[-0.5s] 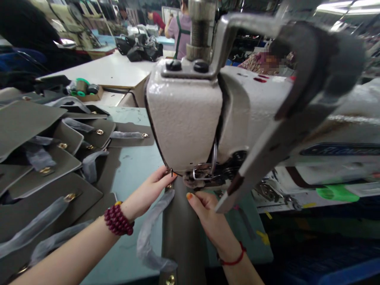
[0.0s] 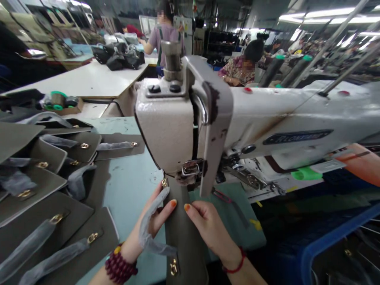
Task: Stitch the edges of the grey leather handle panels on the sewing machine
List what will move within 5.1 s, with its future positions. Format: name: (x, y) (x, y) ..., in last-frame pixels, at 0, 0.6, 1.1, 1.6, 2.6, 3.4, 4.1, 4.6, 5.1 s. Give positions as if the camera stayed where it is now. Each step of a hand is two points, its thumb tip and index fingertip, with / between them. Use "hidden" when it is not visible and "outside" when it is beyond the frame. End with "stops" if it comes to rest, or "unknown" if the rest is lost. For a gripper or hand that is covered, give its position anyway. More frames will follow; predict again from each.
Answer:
grey leather handle panel: (181, 230) (160, 238) (133, 229) (149, 163) (149, 163) (149, 163) hidden hidden hidden
grey leather handle panel: (31, 240) (31, 240) (31, 240) (14, 258) outside (208, 278) (148, 182) (156, 189) (158, 189)
left hand: (173, 200)/(170, 183) (156, 190)/(159, 186) (80, 245)/(88, 223) outside/(2, 264) (105, 273)/(118, 254) (133, 284)/(150, 259) (145, 184)/(147, 177) (163, 164)/(165, 158) (162, 178)/(164, 178)
right hand: (186, 205)/(197, 222) (172, 223)/(185, 240) (148, 206)/(155, 208) (134, 247)/(141, 236) outside (254, 249)/(246, 241) (175, 205)/(173, 221) (182, 187)/(175, 201) (183, 187)/(176, 202)

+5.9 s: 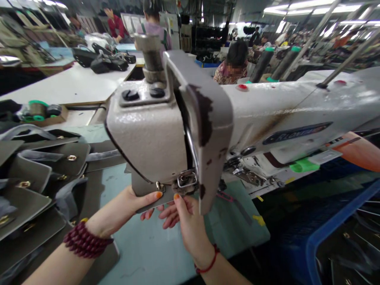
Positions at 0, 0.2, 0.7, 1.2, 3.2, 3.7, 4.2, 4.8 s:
grey leather handle panel: hidden hidden hidden hidden (67, 188) (86, 173) (104, 157) (104, 157)
grey leather handle panel: (153, 190) (151, 191) (149, 192) (135, 185) (154, 215) (154, 215) (158, 214) (147, 218)
pink thread snips: (224, 196) (224, 196) (224, 196) (224, 196) (181, 203) (219, 216) (226, 206) (226, 206)
left hand: (163, 194)/(159, 207) (162, 192)/(159, 202) (160, 189)/(157, 198) (160, 196)/(157, 211) (103, 185)/(107, 175) unknown
right hand: (177, 191)/(167, 208) (177, 190)/(164, 209) (172, 189)/(160, 210) (172, 192)/(165, 216) (184, 208)/(183, 201) (215, 214)/(212, 218) (202, 205)/(194, 206) (184, 204)/(176, 208)

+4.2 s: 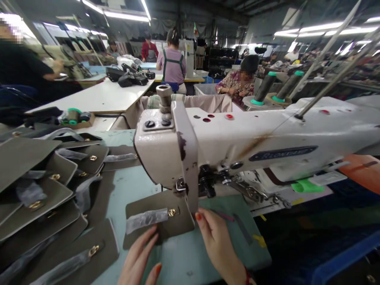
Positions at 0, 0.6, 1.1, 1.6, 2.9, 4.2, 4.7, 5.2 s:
grey leather handle panel: (157, 219) (147, 220) (133, 224) (129, 222) (136, 214) (134, 214) (134, 206) (146, 204)
left hand: (154, 253)/(156, 234) (159, 207)/(166, 195) (167, 217)/(171, 198) (169, 218)/(174, 197) (167, 208)/(168, 196) (170, 206)/(169, 197) unknown
right hand: (199, 214)/(192, 215) (182, 210)/(175, 213) (184, 210)/(174, 212) (182, 206)/(179, 220) (186, 208)/(179, 216) (183, 212)/(176, 227) (183, 203)/(178, 217) (181, 194)/(178, 213)

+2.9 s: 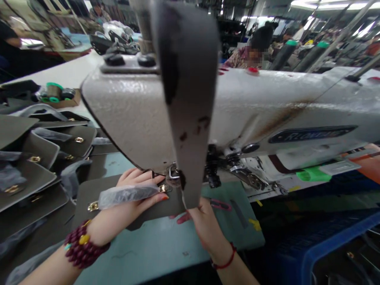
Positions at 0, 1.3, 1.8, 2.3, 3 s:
grey leather handle panel: (129, 199) (126, 200) (126, 192) (140, 189) (134, 189)
right hand: (183, 195)/(175, 202) (180, 198)/(172, 213) (180, 190)/(175, 203) (177, 180)/(174, 199) (178, 183)/(178, 201)

